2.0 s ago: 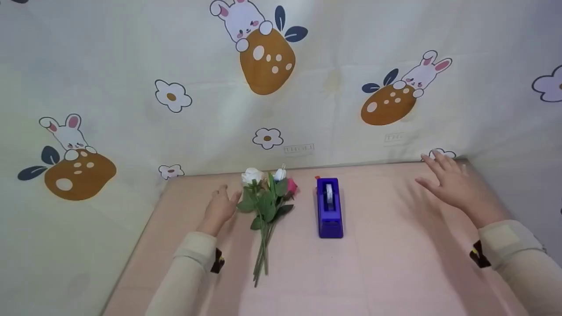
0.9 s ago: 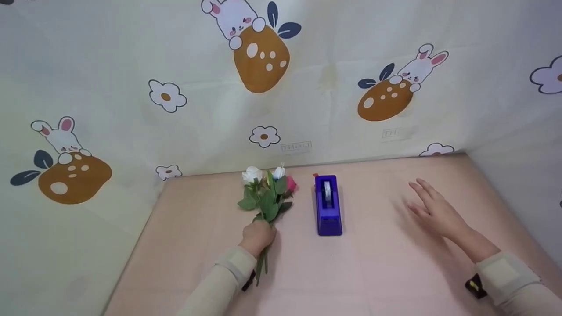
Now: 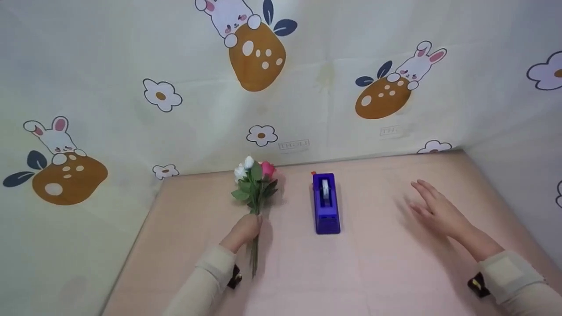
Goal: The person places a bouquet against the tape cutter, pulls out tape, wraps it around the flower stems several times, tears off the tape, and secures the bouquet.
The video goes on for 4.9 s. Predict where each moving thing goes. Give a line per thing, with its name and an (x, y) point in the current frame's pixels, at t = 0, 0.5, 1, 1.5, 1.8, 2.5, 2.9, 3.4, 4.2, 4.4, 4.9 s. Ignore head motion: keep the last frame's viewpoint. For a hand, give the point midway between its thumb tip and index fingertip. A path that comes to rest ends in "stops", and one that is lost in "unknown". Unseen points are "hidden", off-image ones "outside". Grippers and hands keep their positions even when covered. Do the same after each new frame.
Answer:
bouquet of artificial roses: (256, 198) (260, 183) (275, 184) (271, 201) (271, 205) (274, 210) (285, 206) (296, 246) (296, 251) (296, 250) (302, 251)
left hand: (258, 222) (265, 208) (307, 210) (308, 223) (307, 226) (313, 226) (321, 235) (308, 214) (305, 184) (300, 181) (305, 185)
right hand: (408, 197) (394, 194) (341, 216) (320, 242) (322, 245) (327, 235) (340, 236) (343, 249) (344, 242) (344, 240) (336, 217)

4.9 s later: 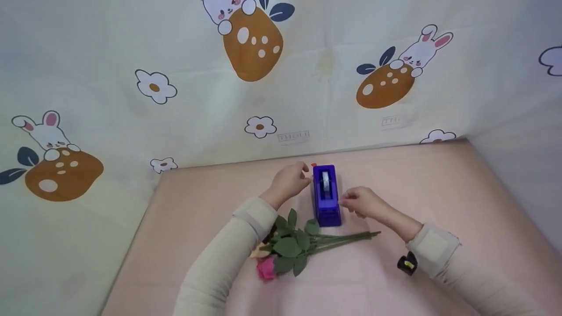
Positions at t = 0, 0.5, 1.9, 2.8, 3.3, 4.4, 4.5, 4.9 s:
strip of clear tape: hidden hidden hidden (332, 205) (336, 219) (341, 226) (340, 226) (338, 239)
left hand: (305, 177) (314, 184) stops

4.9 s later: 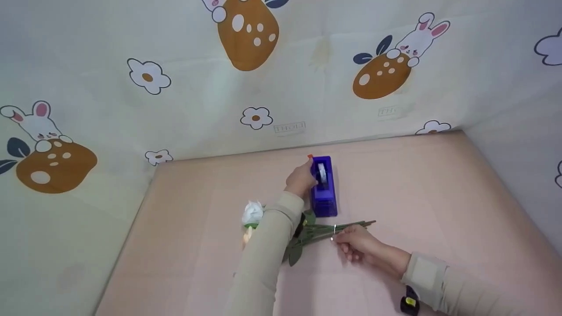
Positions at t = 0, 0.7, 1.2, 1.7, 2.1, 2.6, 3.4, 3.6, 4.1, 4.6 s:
bouquet of artificial roses: (302, 235) (302, 235) (284, 221) (283, 221) (283, 221) (281, 221) (280, 218) stops
strip of clear tape: (335, 229) (333, 236) (331, 234) (331, 233) (331, 235) (331, 237) (328, 225) (326, 233) (323, 234) (326, 229)
left hand: (310, 172) (307, 188) (314, 226) (316, 234) (318, 233) (318, 231) (313, 231) stops
right hand: (334, 246) (328, 244) (327, 244) (329, 244) (328, 243) (327, 242) (322, 242) stops

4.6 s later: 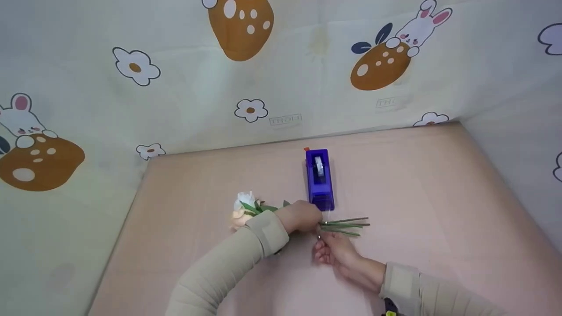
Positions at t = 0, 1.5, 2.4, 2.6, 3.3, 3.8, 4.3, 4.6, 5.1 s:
bouquet of artificial roses: (276, 212) (274, 212) (271, 213) (276, 209) (276, 205) (275, 200) (272, 200) stops
strip of clear tape: (323, 224) (320, 225) (321, 224) (327, 218) (322, 220) (319, 219) (315, 218) (319, 219) (314, 216)
left hand: (309, 229) (307, 230) (305, 226) (315, 221) (314, 225) (312, 224) (308, 213) (315, 225) (310, 212)
right hand: (314, 237) (335, 226) (331, 230) (333, 228) (327, 232) (324, 234) (318, 231) stops

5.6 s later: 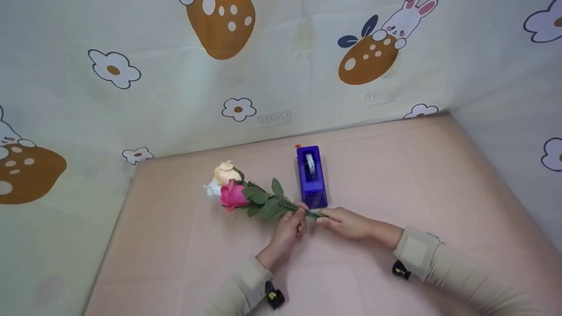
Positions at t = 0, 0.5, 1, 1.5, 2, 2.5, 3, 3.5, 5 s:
bouquet of artificial roses: (266, 199) (269, 197) (268, 196) (267, 198) (271, 195) (273, 194) (272, 192) stops
left hand: (302, 211) (306, 213) (307, 213) (308, 215) (311, 216) (311, 218) (310, 219) (313, 215) (311, 208)

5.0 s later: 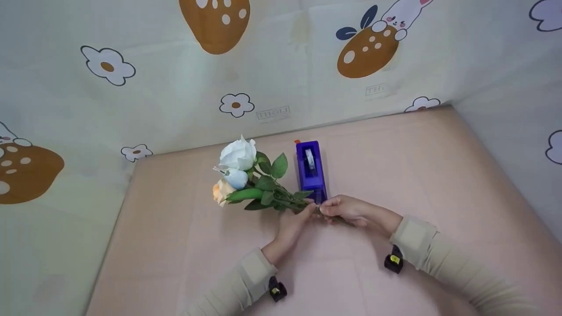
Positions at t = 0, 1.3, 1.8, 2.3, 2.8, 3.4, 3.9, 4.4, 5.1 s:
left hand: (310, 205) (289, 198) (306, 206) (311, 205) (307, 199) stops

